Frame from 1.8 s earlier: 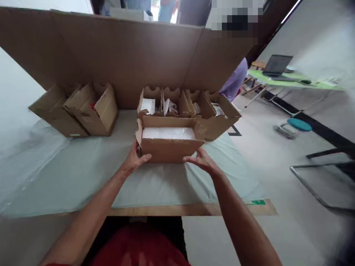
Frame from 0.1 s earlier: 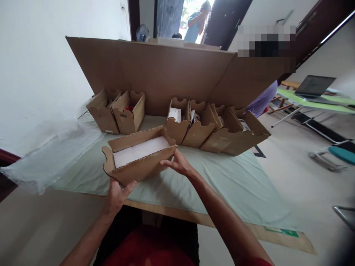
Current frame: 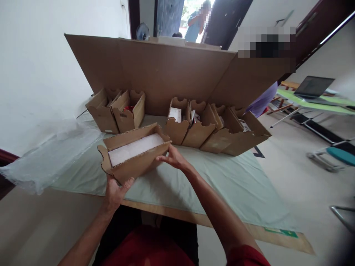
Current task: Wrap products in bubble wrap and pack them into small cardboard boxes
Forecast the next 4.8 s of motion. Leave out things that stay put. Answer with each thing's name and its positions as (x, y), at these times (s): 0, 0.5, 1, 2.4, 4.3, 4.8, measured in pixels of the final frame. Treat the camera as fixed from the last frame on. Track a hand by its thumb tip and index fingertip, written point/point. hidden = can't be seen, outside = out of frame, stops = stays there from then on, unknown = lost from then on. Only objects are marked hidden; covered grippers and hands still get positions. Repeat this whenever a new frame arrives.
cardboard box with white padding: (136, 154) (137, 142) (153, 123) (157, 116) stops
cardboard box with red packets: (129, 111) (129, 111) (129, 111) (127, 127) (189, 141) (186, 142)
left hand: (133, 178)/(121, 163) (139, 167)/(115, 151) (156, 143)/(137, 132) (121, 138)/(119, 140) (162, 149)/(156, 132) (74, 122)/(68, 120)
right hand: (155, 158)/(157, 144) (152, 159)/(153, 149) (162, 153)/(156, 150) (158, 156)/(157, 157) (211, 157)/(219, 149) unknown

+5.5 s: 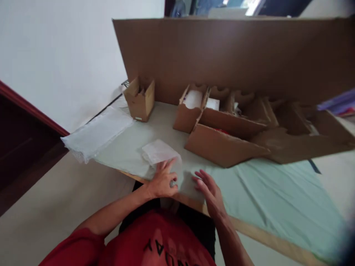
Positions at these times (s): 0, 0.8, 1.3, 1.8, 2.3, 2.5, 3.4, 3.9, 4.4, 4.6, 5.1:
small bubble wrap sheet: (161, 154) (196, 172) (203, 188) (201, 190) (207, 189) (203, 188) (200, 190) (207, 195) (207, 193) (212, 189) (208, 179)
left hand: (173, 187)/(174, 183) (170, 193)/(168, 193) (173, 172)/(177, 162) (200, 182)/(201, 169) (204, 194)/(209, 174) (191, 189)/(193, 175) (176, 208)/(193, 196) (178, 193)/(185, 198) (181, 192)/(188, 194) (188, 182)/(190, 187) (187, 174)/(183, 174)
right hand: (199, 181)/(198, 172) (218, 185)/(211, 187) (236, 217)/(233, 226) (202, 182)/(201, 170) (220, 191)/(224, 175) (226, 197)/(225, 184) (229, 232)/(224, 210) (258, 209)/(250, 203) (262, 162)/(257, 155) (267, 178)/(274, 162) (235, 195)/(232, 188)

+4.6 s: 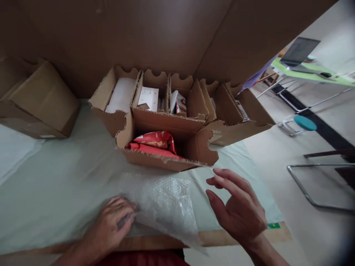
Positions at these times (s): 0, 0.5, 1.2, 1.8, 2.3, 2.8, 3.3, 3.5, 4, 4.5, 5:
cardboard box with red packets: (165, 144) (165, 144) (165, 144) (165, 144) (165, 144) (165, 144) (165, 144) (165, 144) (161, 144) stops
small bubble wrap sheet: (162, 204) (155, 195) (154, 193) (159, 203) (154, 200) (158, 196) (151, 194) (149, 194) (150, 197) (150, 197) (153, 199)
left hand: (130, 213)/(134, 217) (125, 205)/(125, 201) (119, 194)/(119, 186) (133, 204)/(136, 184) (136, 210)/(136, 185) (139, 210)/(142, 188) (138, 221)/(140, 198) (141, 222)/(140, 198) (132, 168)/(120, 146) (125, 178)/(117, 153) (124, 213)/(129, 195)
right hand: (206, 190)/(210, 176) (184, 204)/(183, 191) (184, 200)/(188, 183) (183, 205)/(183, 189) (178, 208)/(179, 189) (184, 212)/(179, 198) (173, 218)/(169, 200) (167, 218)/(168, 196) (180, 173)/(184, 155) (180, 172)/(185, 154) (186, 216)/(183, 201)

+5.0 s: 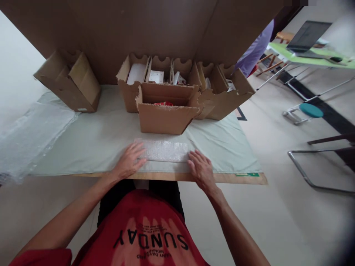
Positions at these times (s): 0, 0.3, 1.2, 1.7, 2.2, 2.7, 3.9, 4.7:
small bubble wrap sheet: (163, 151) (160, 151) (159, 152) (162, 150) (168, 149) (170, 151) (167, 157) (168, 157)
left hand: (143, 158)/(145, 150) (134, 154)/(128, 152) (137, 148)/(135, 150) (140, 148)/(136, 151) (151, 150)/(150, 151) (154, 153)/(159, 154) (157, 178)/(156, 179) (160, 165)/(160, 162)
right hand: (187, 161)/(185, 154) (171, 163)/(170, 154) (166, 164)/(165, 153) (157, 161)/(155, 152) (152, 164)/(147, 156) (162, 160)/(154, 154) (163, 186)/(162, 172) (175, 171)/(174, 163)

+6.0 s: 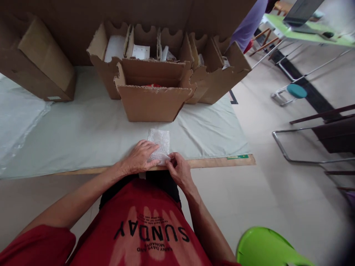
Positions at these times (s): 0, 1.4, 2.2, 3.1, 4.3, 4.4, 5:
small bubble wrap sheet: (159, 146) (156, 147) (157, 149) (155, 133) (170, 90) (171, 91) (174, 91)
left hand: (159, 160)/(161, 147) (151, 157)/(153, 150) (148, 149)/(147, 135) (151, 135)/(152, 140) (139, 135)/(143, 136) (138, 136)/(143, 137) (130, 121)/(120, 104)
right hand: (167, 161)/(167, 159) (168, 154)/(163, 153) (164, 148)/(164, 148) (162, 133)/(164, 137) (173, 93)/(173, 94) (174, 92)/(174, 93) (200, 103)/(201, 98)

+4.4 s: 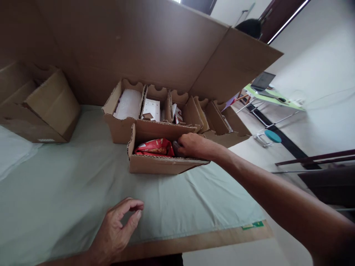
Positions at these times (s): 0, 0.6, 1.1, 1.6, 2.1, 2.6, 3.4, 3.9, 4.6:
cardboard box with red packets: (164, 149) (164, 149) (167, 154) (167, 161) (175, 164) (179, 160) (179, 169) (162, 172) (44, 170)
left hand: (139, 210)/(144, 210) (129, 181)/(120, 154) (140, 166)/(139, 148) (130, 184)/(131, 152) (131, 193)/(131, 153) (137, 192)/(136, 152) (128, 201)/(131, 158) (113, 206)/(117, 166) (41, 226)/(5, 209)
right hand: (181, 149)/(180, 148) (212, 172)/(210, 162) (193, 167)/(180, 151) (226, 189)/(196, 154) (231, 190)/(199, 153) (238, 188)/(205, 153) (229, 199)/(198, 165) (214, 203)/(185, 169) (90, 141)/(99, 139)

